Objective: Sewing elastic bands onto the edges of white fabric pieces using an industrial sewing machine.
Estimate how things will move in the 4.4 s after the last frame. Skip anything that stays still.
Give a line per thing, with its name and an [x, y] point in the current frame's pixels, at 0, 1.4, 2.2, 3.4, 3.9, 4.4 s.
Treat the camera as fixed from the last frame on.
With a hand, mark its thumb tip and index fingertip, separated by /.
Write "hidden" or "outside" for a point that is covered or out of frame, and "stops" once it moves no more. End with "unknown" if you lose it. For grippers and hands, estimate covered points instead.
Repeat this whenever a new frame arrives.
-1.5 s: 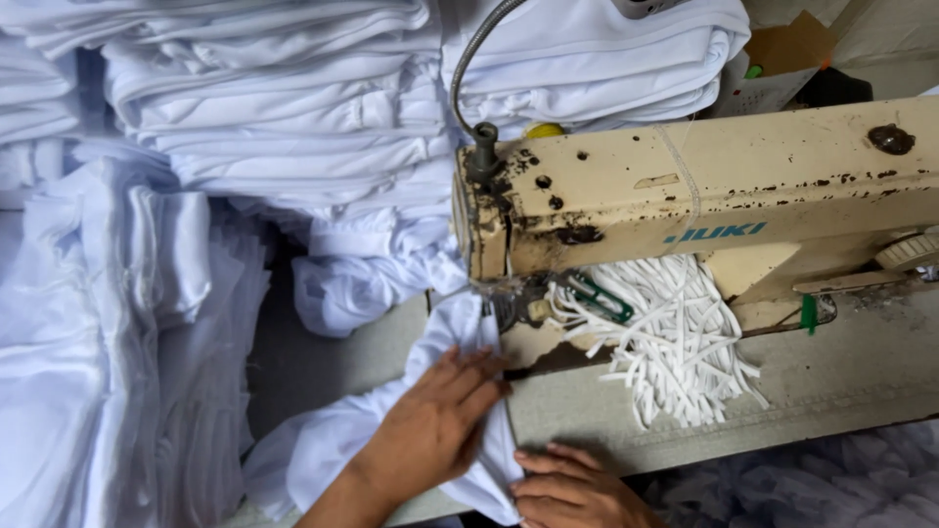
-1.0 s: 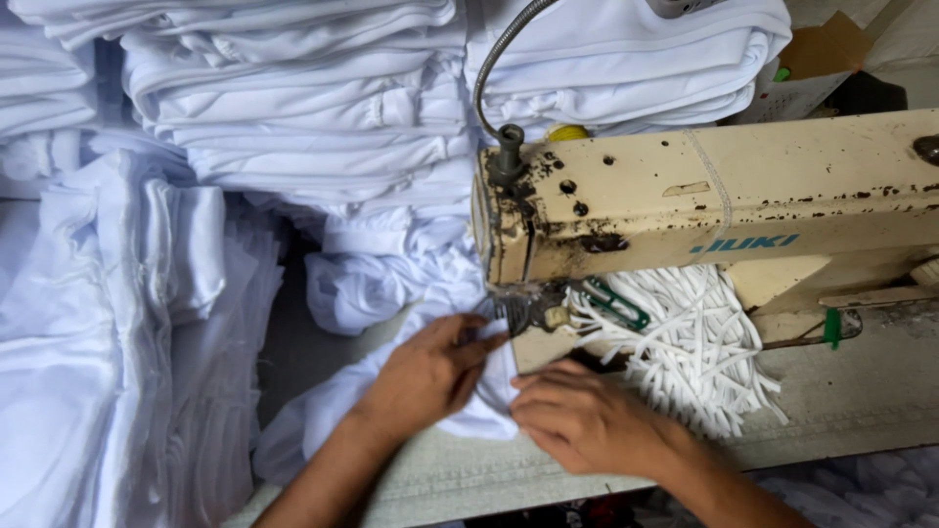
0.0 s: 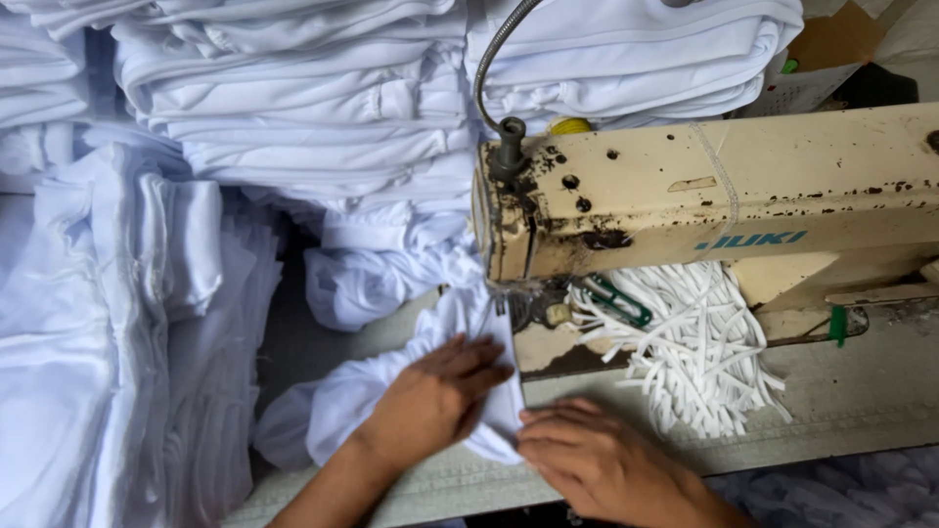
white fabric piece: [403, 384] [345, 383] stops
white fabric piece: hidden outside outside outside [552, 510] [524, 418]
left hand: [486, 395]/[511, 367] [427, 509]/[427, 513] [492, 516]/[485, 519] [361, 505]/[363, 517] [500, 428]/[491, 434] [479, 308]/[479, 293]
right hand: [529, 459]/[515, 448] outside/[418, 502] outside outside [562, 406]/[570, 429] [536, 333]/[560, 332]

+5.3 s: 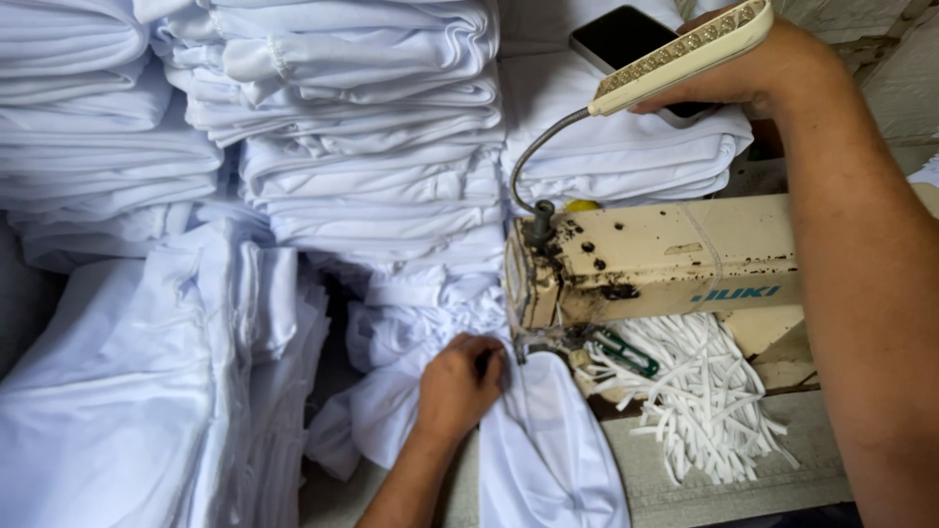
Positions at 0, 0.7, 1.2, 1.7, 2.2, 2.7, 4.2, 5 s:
white fabric piece: [546, 447] [546, 450] [547, 446] [548, 473] stops
smartphone: [640, 59] [606, 46] [609, 47] [678, 110] stops
white elastic strip: hidden hidden hidden hidden hidden [520, 491] [540, 492] [537, 416]
left hand: [499, 358]/[501, 348] [497, 360]/[500, 348] [497, 357]/[499, 346] [490, 355]/[484, 340] [550, 514]/[565, 500] [466, 482]/[467, 471] [530, 449]/[541, 428] [522, 390]/[519, 377]
right hand: [632, 115]/[666, 65] [642, 121]/outside [640, 117]/[661, 34] unknown

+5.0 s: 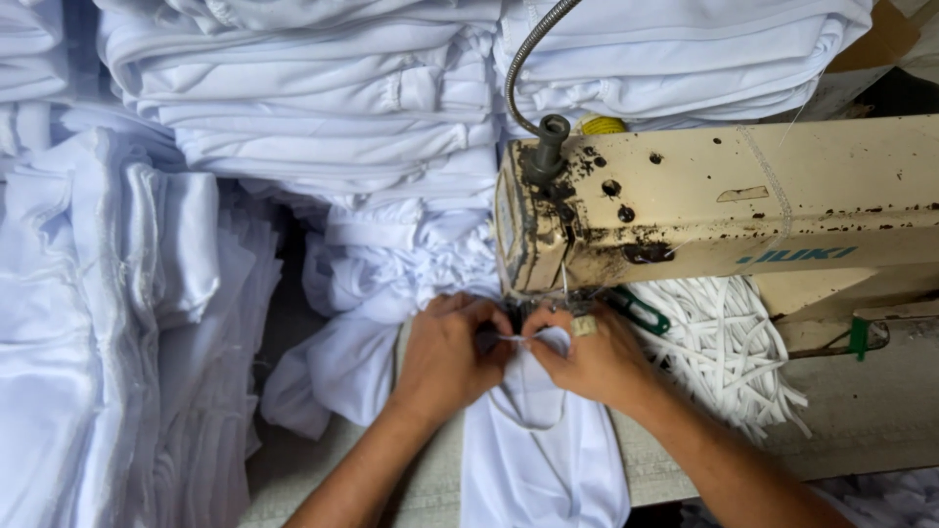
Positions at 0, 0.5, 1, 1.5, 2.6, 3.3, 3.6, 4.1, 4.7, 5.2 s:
white fabric piece: [540, 440] [542, 432] [541, 437] [550, 456] [473, 422] [503, 450] [486, 432] [412, 439] [424, 436] [425, 425]
white elastic strip: [525, 384] [520, 358] [537, 354] hidden hidden [503, 356] [503, 356] hidden hidden hidden
green thread snips: [638, 311] [638, 311] [638, 311] [638, 311] [583, 309] [664, 315] stops
left hand: [510, 348]/[508, 332] [483, 344]/[502, 330] [502, 343]/[514, 323] [560, 366]/[532, 303] [511, 350]/[528, 343] [503, 449]/[498, 434] [407, 518]/[412, 427] [523, 395]/[504, 383] [534, 526]/[505, 515] [498, 402]/[524, 376]
right hand: [526, 344]/[525, 332] [554, 334]/[525, 334] [609, 336]/[606, 327] [887, 328]/[857, 314] [552, 331]/[578, 328] [566, 409]/[565, 343] [540, 440]/[542, 424] outside outside/[540, 525] [542, 484]/[529, 475]

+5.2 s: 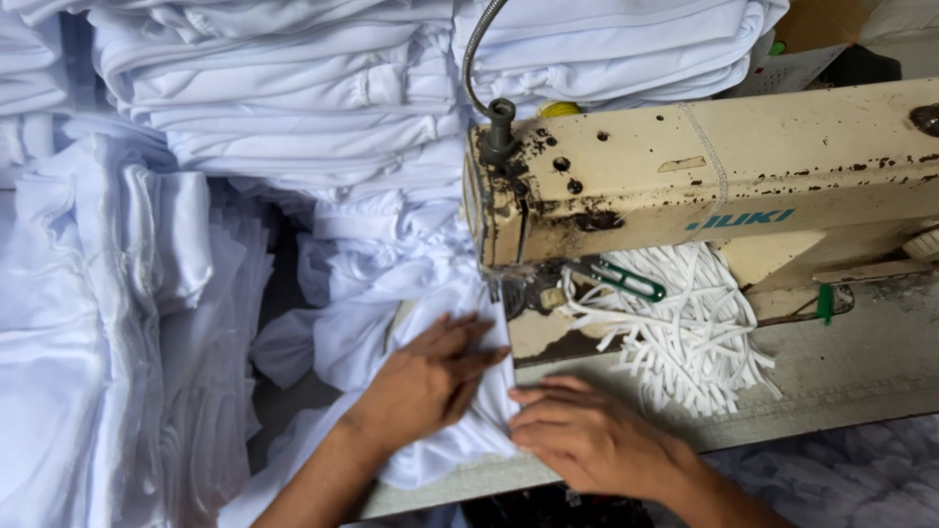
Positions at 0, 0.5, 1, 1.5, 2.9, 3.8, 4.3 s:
white fabric piece: [411, 393] [409, 368] [392, 403] [414, 408] [398, 351] [407, 401] [381, 383]
left hand: [481, 374]/[505, 349] [427, 352]/[438, 327] [507, 356]/[496, 330] [518, 502]/[534, 490] [466, 433]/[458, 426] [521, 502]/[513, 496] [480, 387]/[500, 361]
right hand: [525, 448]/[511, 440] [501, 341]/[488, 334] [501, 504]/[511, 493] [542, 474]/[538, 404] [494, 407]/[494, 392] [537, 499]/[526, 499] [517, 435]/[508, 431]

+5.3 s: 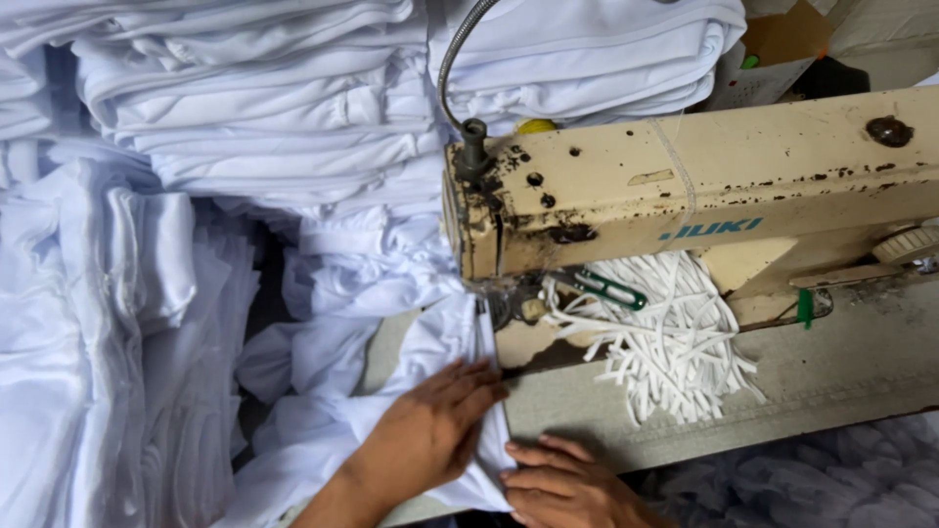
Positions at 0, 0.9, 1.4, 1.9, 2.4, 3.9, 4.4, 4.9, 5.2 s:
white fabric piece: [389, 411] [371, 407] [369, 403] [357, 351] [355, 377] stops
left hand: [480, 422]/[504, 390] [495, 441]/[470, 439] [474, 398]/[495, 368] [434, 329]/[445, 309] [432, 509]/[419, 514] outside outside outside outside/[515, 513]
right hand: [513, 512]/[508, 495] [507, 482]/[496, 474] [513, 463]/[497, 456] [458, 410]/[436, 363] [458, 514]/[448, 502] outside outside outside outside/[536, 518]

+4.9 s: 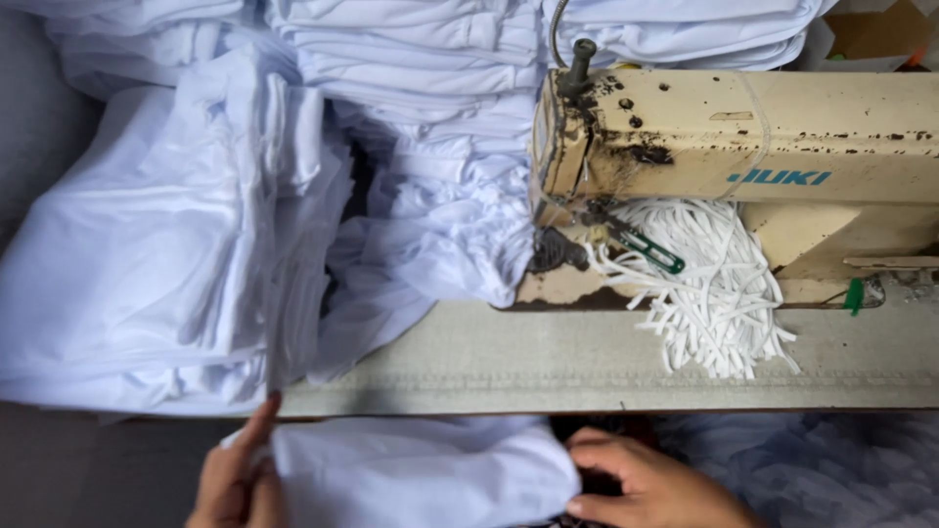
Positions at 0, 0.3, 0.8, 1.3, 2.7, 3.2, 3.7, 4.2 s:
white fabric piece: [411, 472] [544, 422] [560, 362] [551, 343] stops
white elastic strip: hidden hidden hidden hidden [529, 334] [524, 403] [531, 379] [538, 319]
left hand: [296, 437]/[294, 421] [535, 458]/[544, 391] [533, 265]/[534, 255] [520, 227]/[526, 217] [346, 331]/[355, 332] [536, 379]/[545, 342] [540, 335]/[550, 319] [546, 286]/[543, 259]
right hand: [567, 516]/[538, 474] [573, 429]/[559, 404] [568, 257]/[580, 259] [624, 257]/[631, 245] [705, 332]/[698, 321] [537, 398]/[541, 383] [552, 338]/[552, 332] [557, 272]/[552, 268]

